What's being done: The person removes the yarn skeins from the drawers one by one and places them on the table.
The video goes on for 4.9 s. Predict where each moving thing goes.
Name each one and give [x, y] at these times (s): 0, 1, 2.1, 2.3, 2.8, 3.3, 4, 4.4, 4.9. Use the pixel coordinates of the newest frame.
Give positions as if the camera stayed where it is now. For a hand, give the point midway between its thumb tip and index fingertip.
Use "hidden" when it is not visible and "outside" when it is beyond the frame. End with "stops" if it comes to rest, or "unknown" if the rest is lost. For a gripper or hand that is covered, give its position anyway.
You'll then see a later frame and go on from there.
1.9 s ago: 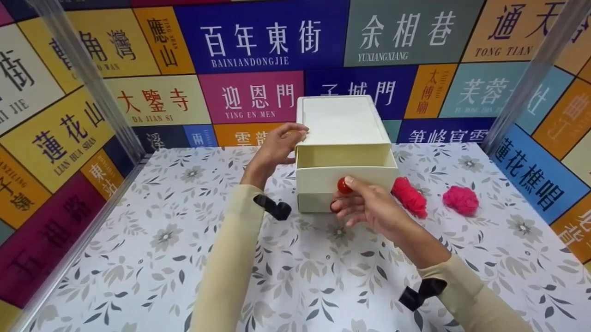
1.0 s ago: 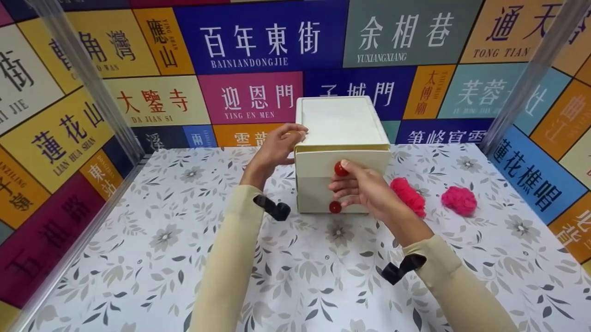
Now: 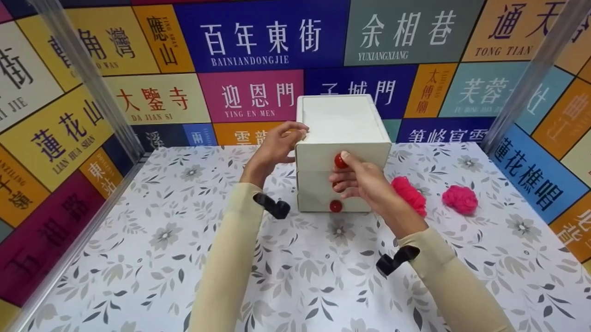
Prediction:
white middle drawer with red knob: [337, 184] [337, 184] [340, 185] [340, 186] [341, 192] [342, 201] [344, 209] [346, 215] [348, 220]
right hand: [343, 158] [355, 177] [341, 183] [342, 186] [343, 195] [343, 209] [345, 222] [345, 232] [349, 240]

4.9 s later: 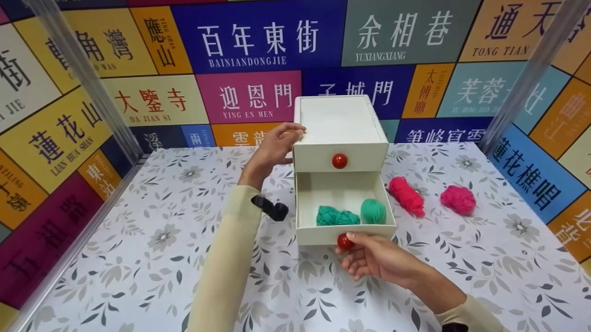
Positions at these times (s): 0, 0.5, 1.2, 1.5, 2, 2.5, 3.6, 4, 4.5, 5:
twisted green yarn skein: [337, 218] [337, 218] [337, 218] [337, 218] [337, 218] [337, 218] [329, 225] [330, 222] [342, 208] [368, 201]
right hand: [346, 241] [346, 245] [346, 250] [347, 253] [355, 247] [342, 218] [332, 223] [333, 219] [341, 198] [369, 184]

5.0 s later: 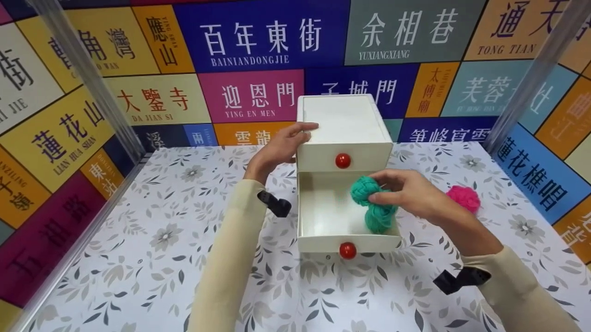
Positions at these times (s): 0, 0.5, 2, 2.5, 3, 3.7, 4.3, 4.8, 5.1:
twisted green yarn skein: [372, 202] [408, 195] [426, 225] [430, 231] [427, 230] stops
right hand: [372, 184] [411, 181] [428, 210] [431, 217] [427, 217] [424, 204] [414, 192] [394, 191] [381, 194]

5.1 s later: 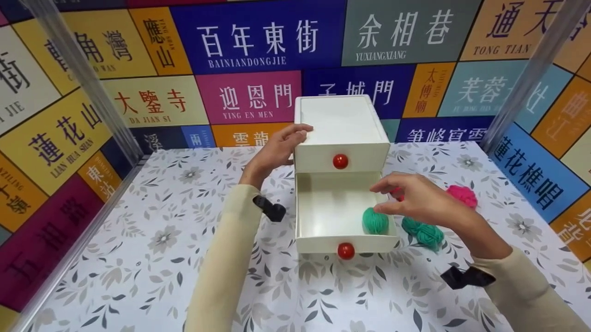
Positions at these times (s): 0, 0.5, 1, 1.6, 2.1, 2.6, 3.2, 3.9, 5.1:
round green yarn ball: [375, 220] [375, 220] [375, 220] [371, 221] [370, 222] [367, 203] [399, 189] [437, 190] [471, 221]
right hand: [378, 194] [367, 206] [366, 219] [368, 221] [367, 222] [363, 203] [397, 182] [438, 181] [468, 212]

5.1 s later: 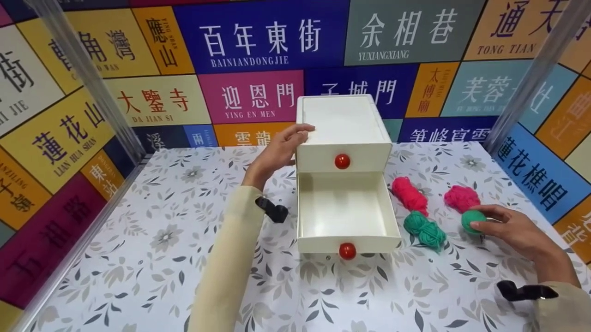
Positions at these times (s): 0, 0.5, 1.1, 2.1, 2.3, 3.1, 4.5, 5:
right hand: [471, 213] [475, 218] [477, 206] [443, 186] [430, 191] [378, 241] [349, 254] [349, 249]

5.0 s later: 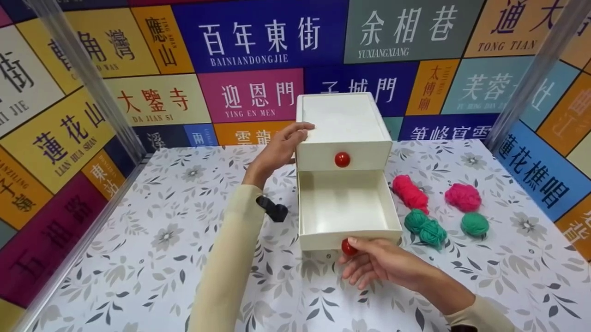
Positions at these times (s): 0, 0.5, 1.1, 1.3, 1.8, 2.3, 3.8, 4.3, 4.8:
white middle drawer with red knob: [349, 222] [346, 217] [345, 209] [345, 207] [343, 199] [342, 193] [340, 183] stops
right hand: [349, 247] [347, 239] [347, 227] [345, 222] [343, 209] [343, 199] [341, 182] [344, 186] [353, 199]

